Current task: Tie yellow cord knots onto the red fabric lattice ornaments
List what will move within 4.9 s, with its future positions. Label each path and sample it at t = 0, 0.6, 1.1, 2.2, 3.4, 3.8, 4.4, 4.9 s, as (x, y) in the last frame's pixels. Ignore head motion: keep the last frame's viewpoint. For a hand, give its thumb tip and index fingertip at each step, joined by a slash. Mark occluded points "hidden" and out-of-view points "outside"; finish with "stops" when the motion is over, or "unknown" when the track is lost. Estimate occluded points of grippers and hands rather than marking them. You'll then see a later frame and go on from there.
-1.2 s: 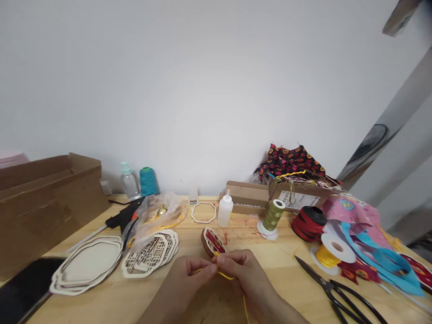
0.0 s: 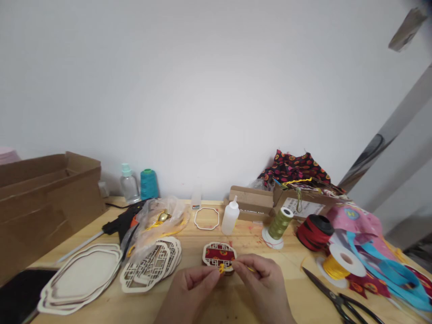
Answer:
left hand: (224, 269)/(232, 272) (220, 265)/(225, 274) (223, 269)/(223, 283) (228, 276)/(235, 274) (222, 268)/(228, 270) (227, 274)/(237, 283) (223, 269)/(231, 271) (225, 270)/(232, 272)
right hand: (233, 261)/(229, 267) (235, 264)/(232, 272) (228, 284)/(223, 286) (226, 266)/(222, 272) (226, 266)/(223, 276) (228, 266)/(222, 276) (232, 288)/(216, 284) (229, 260)/(227, 277)

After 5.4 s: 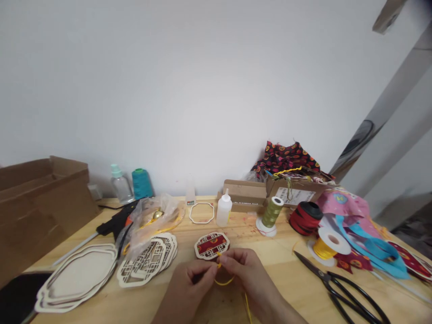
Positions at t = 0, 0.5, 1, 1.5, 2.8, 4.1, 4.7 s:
yellow cord: (219, 267) (218, 262) (218, 262) (221, 264) (219, 269) (217, 265) (212, 262)
left hand: (219, 265)/(226, 280) (219, 264)/(224, 273) (217, 259)/(220, 278) (217, 262)/(222, 256) (215, 267)/(221, 279) (213, 260)/(217, 265) (218, 271)/(225, 269)
right hand: (220, 257)/(219, 263) (221, 255)/(216, 262) (220, 254)/(217, 261) (221, 251)/(219, 260) (218, 259)/(219, 271) (224, 261)/(218, 266) (218, 272)/(210, 269)

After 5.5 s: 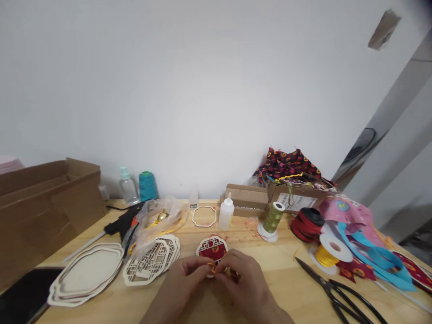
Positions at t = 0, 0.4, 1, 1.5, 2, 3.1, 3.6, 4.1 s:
red fabric wooden lattice ornament: (213, 250) (214, 251) (214, 254) (212, 257) stops
yellow cord: (213, 267) (217, 276) (219, 274) (216, 281) (216, 290) (217, 280) (222, 282) (220, 278)
left hand: (213, 266)/(218, 266) (218, 270)/(220, 247) (216, 274)/(215, 257) (218, 284)/(216, 275) (222, 296)/(224, 294) (217, 286)/(218, 294) (222, 290)/(226, 312) (220, 279)/(226, 291)
right hand: (218, 275)/(214, 276) (218, 269)/(214, 272) (270, 276)/(287, 309) (223, 282)/(217, 280) (227, 296)/(221, 311) (226, 263)/(221, 271) (223, 261)/(220, 276) (224, 261)/(222, 278)

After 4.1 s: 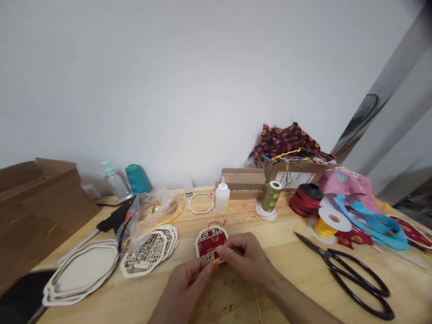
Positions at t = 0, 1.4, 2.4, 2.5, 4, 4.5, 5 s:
yellow cord: (217, 262) (217, 264) (208, 260) (208, 261) (212, 268) (213, 265) (215, 264)
left hand: (217, 264)/(224, 272) (217, 271)/(227, 287) (207, 256)/(210, 249) (206, 256)/(207, 245) (210, 275)/(216, 280) (206, 269)/(210, 276) (214, 267)/(220, 264)
right hand: (219, 246)/(219, 262) (222, 259)/(208, 261) (215, 266)/(209, 268) (216, 265)/(208, 267) (221, 265)/(219, 268) (232, 246)/(231, 252) (224, 260)/(221, 266)

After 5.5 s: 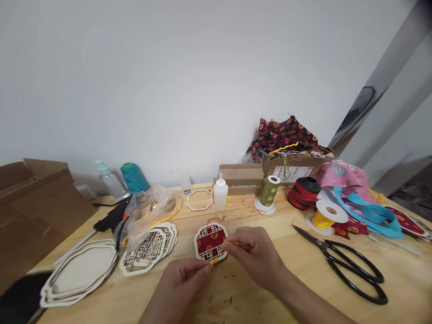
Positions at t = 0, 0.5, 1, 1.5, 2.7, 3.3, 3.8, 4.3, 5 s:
yellow cord: (215, 261) (215, 265) (214, 263) (215, 263) (208, 262) (206, 261) (206, 262) (207, 261) (212, 264)
right hand: (224, 243)/(222, 254) (214, 280)/(216, 273) (217, 261)/(217, 269) (218, 256)/(218, 263) (215, 262)/(211, 264) (215, 261)/(210, 264) (217, 260)/(211, 263) (214, 262)/(208, 255) (228, 249)/(217, 253)

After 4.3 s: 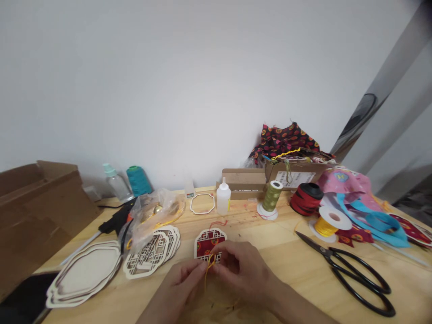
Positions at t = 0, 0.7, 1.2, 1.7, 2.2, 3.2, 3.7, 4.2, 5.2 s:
left hand: (210, 260)/(217, 277) (215, 267)/(216, 282) (216, 268)/(221, 277) (217, 265)/(217, 289) (215, 268)/(214, 287) (219, 269)/(223, 288) (218, 269)/(228, 275) (215, 270)/(220, 294) (213, 264)/(219, 271)
right hand: (217, 266)/(211, 259) (231, 253)/(220, 257) (220, 264)/(218, 273) (217, 267)/(214, 276) (217, 258)/(214, 269) (218, 258)/(217, 269) (219, 271)/(216, 282) (213, 269)/(206, 268) (217, 270)/(213, 275)

